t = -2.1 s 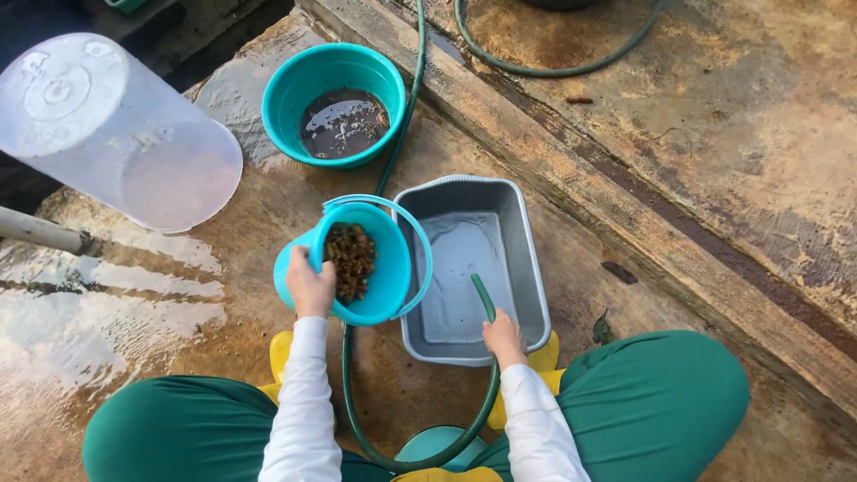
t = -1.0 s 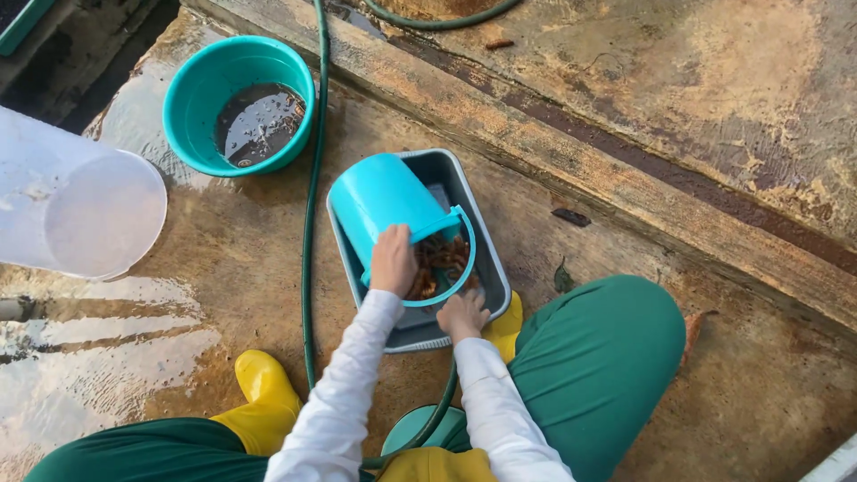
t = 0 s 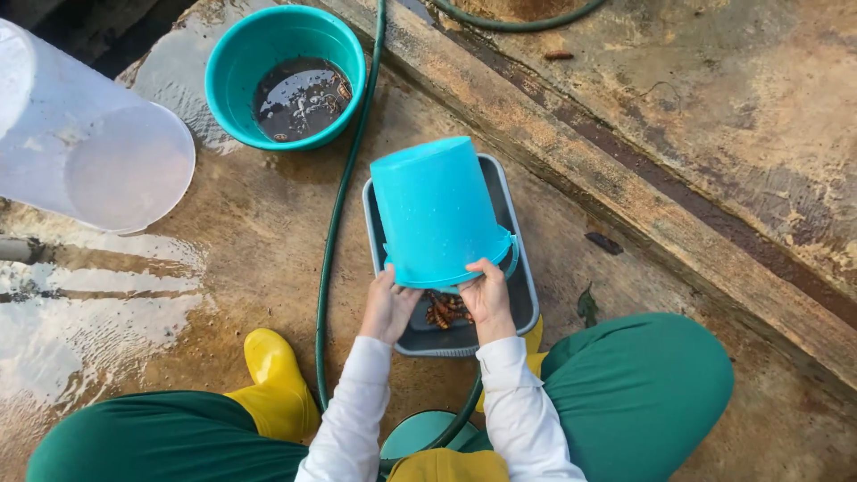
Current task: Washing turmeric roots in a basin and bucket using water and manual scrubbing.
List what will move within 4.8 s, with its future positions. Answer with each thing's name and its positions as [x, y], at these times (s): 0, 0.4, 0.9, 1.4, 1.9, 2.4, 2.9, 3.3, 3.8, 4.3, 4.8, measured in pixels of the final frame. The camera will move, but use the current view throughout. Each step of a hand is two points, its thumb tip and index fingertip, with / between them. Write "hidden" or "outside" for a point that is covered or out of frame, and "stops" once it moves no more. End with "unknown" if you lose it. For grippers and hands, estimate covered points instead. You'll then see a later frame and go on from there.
blue plastic bucket with handle: [437, 214] [423, 177] [392, 203] [414, 256] [360, 242] [309, 253] [338, 248] [348, 251] stops
green garden hose: [475, 388] [475, 388] [475, 388] [475, 388] [480, 297] [434, 273] [324, 322] [406, 283] [339, 312] [414, 270] [336, 320]
left hand: [389, 265]/[400, 263] [387, 262]/[390, 244] [383, 296]/[346, 273] [367, 300]/[349, 271] [319, 297]/[323, 292] [292, 305]/[280, 294] [310, 302]/[313, 295] [317, 305]/[315, 298] [319, 307]/[318, 301] [320, 310]/[316, 299] [319, 308]/[311, 295]
right hand: [472, 264]/[470, 242] [469, 268]/[466, 235] [447, 257]/[441, 232] [432, 265]/[408, 255] [479, 307]/[498, 286] [440, 300]/[445, 257] [342, 336]/[329, 294] [406, 298]/[413, 260] [354, 321]/[348, 278] [419, 293]/[428, 255] [355, 330]/[343, 295]

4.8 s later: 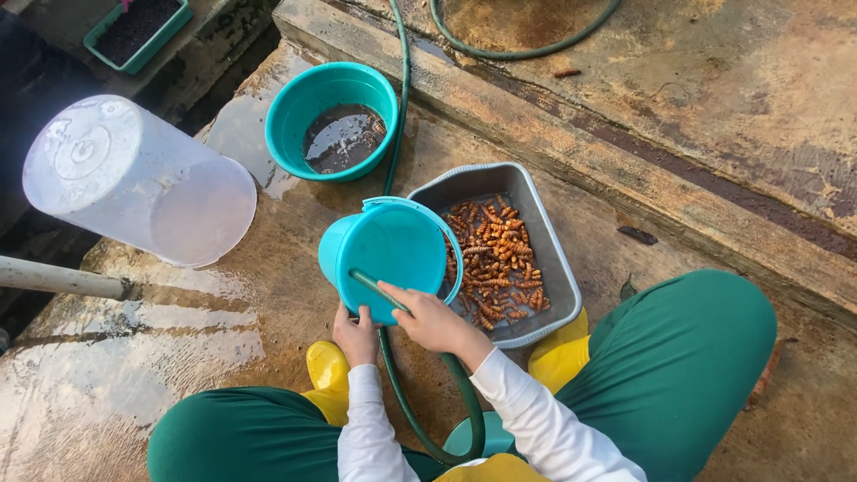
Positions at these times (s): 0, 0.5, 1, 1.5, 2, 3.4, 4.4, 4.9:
blue plastic bucket with handle: [386, 260] [374, 269] [305, 284] [299, 284] [271, 283] [321, 246] stops
green garden hose: [383, 292] [462, 268] [495, 270] [491, 268] [496, 272] [511, 288] [518, 307] [502, 305]
gray rectangular basin: [493, 256] [493, 256] [493, 256] [493, 256] [493, 256] [475, 260] [468, 275] [455, 277]
left hand: [364, 303]/[356, 293] [353, 297]/[334, 284] [270, 282]/[254, 277] [355, 295]/[354, 282] [320, 288]/[312, 279] [424, 331]/[410, 323] [422, 349]/[396, 322] [428, 351]/[389, 332]
right hand: [398, 309]/[386, 280] [471, 288]/[464, 259] [500, 285]/[501, 261] [499, 287]/[499, 263] [502, 291]/[504, 268] [518, 317]/[519, 308] [511, 342]/[523, 316] [502, 339]/[510, 318]

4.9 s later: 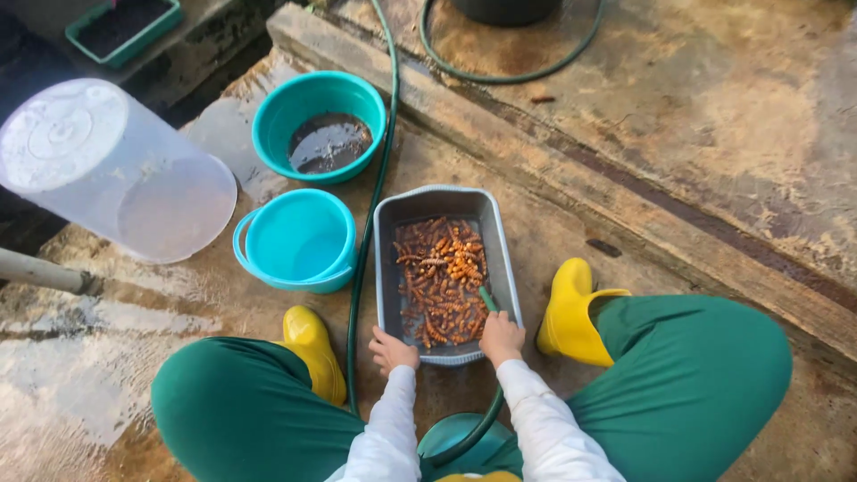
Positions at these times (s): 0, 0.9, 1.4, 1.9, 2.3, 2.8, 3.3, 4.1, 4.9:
green garden hose: [490, 304] [465, 270] stops
gray rectangular basin: [446, 274] [435, 247] stops
pile of turmeric roots: [443, 278] [449, 272] [445, 269] [444, 263] [445, 263] [446, 255] [447, 262] [444, 265] [414, 243]
single turmeric root: hidden hidden hidden hidden hidden hidden hidden [470, 252] [453, 249]
left hand: [412, 349]/[373, 327] [400, 309]/[384, 289] [395, 306]/[378, 285] [442, 310]/[432, 274] [443, 297]/[429, 279] [445, 299]/[440, 294] [445, 297]/[443, 294] [451, 299]/[447, 298] [448, 244]/[456, 248]
right hand: [486, 338]/[494, 319] [444, 302]/[442, 283] [448, 304]/[443, 287] [457, 307]/[455, 293] [461, 274]/[457, 266] [433, 279]/[429, 272] [489, 251]/[485, 247] [479, 251]/[478, 237] [458, 251]/[458, 249]

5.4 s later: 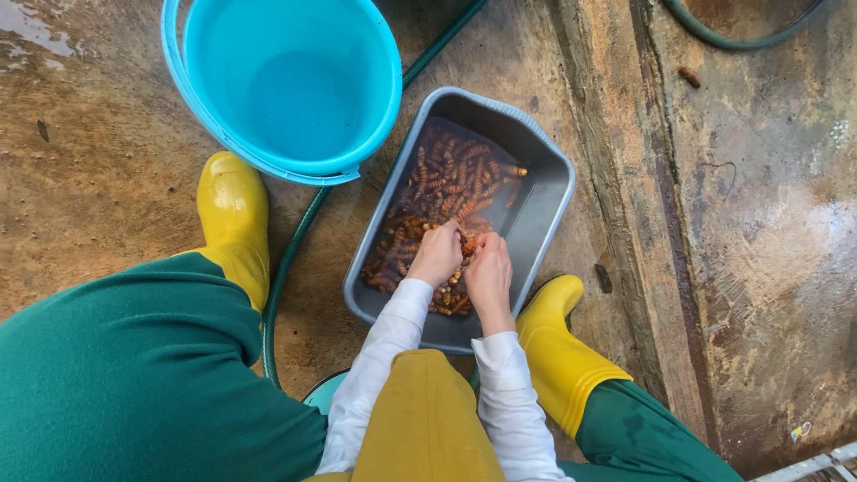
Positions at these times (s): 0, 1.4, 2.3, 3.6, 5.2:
single turmeric root: [467, 241] [480, 236] [476, 237] [482, 235] [451, 226]
left hand: [460, 232]/[459, 233] [485, 238]/[474, 234] [476, 244]/[466, 234] [482, 234]/[474, 227] [445, 221]/[441, 222]
right hand: [479, 249]/[480, 243] [493, 254]/[494, 246] [473, 250]/[479, 249] [484, 245]/[483, 248] outside

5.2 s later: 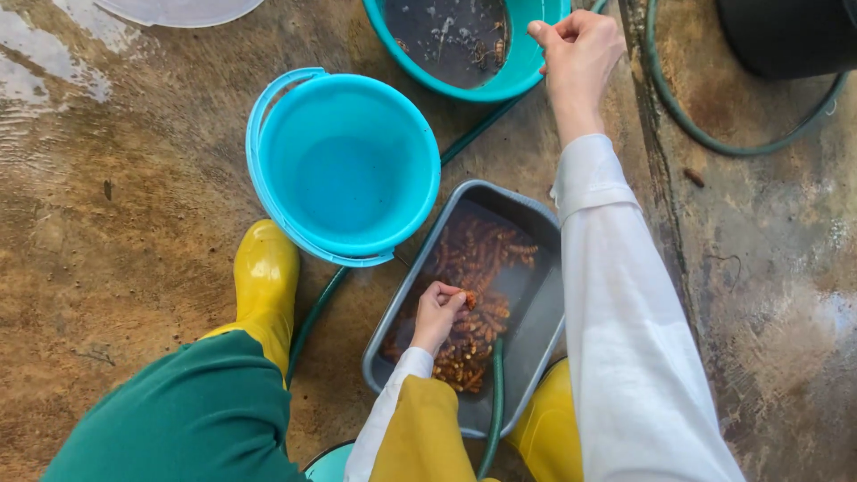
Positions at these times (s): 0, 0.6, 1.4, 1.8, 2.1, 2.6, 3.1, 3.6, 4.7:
pile of turmeric roots: [469, 297] [469, 297] [476, 287] [476, 291] [483, 279] [483, 298] [482, 291] [480, 283] [472, 297]
left hand: [462, 294]/[458, 294] [458, 292]/[454, 291] [453, 313]/[445, 286] [436, 294]/[438, 282] [458, 314]/[462, 279] [447, 306]/[451, 287] [447, 302]/[448, 293] [441, 293]/[434, 282] [437, 300]/[434, 288]

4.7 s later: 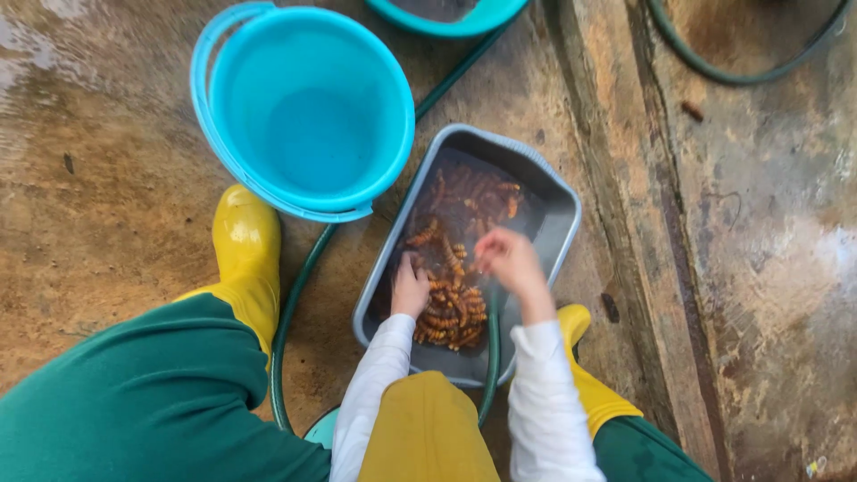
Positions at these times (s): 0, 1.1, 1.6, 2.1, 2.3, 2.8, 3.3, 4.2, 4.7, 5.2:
small turmeric piece: hidden hidden hidden [502, 283] [502, 284] [492, 282] [448, 257] hidden hidden hidden
left hand: [421, 267]/[417, 255] [442, 290]/[417, 257] [440, 296]/[423, 253] [433, 257]/[443, 238] [430, 262]/[443, 237] [484, 272]/[480, 268] [449, 260]/[439, 255] [454, 259]/[449, 253] [452, 267]/[451, 259] [442, 264]/[447, 259]
right hand: [481, 246]/[481, 243] [470, 267]/[468, 243] [444, 303]/[456, 262] [504, 290]/[503, 279] [504, 290]/[509, 280] [505, 282]/[499, 268] [477, 287]/[477, 287] [486, 289]/[487, 275] [494, 293]/[491, 287] [490, 282]/[487, 280]

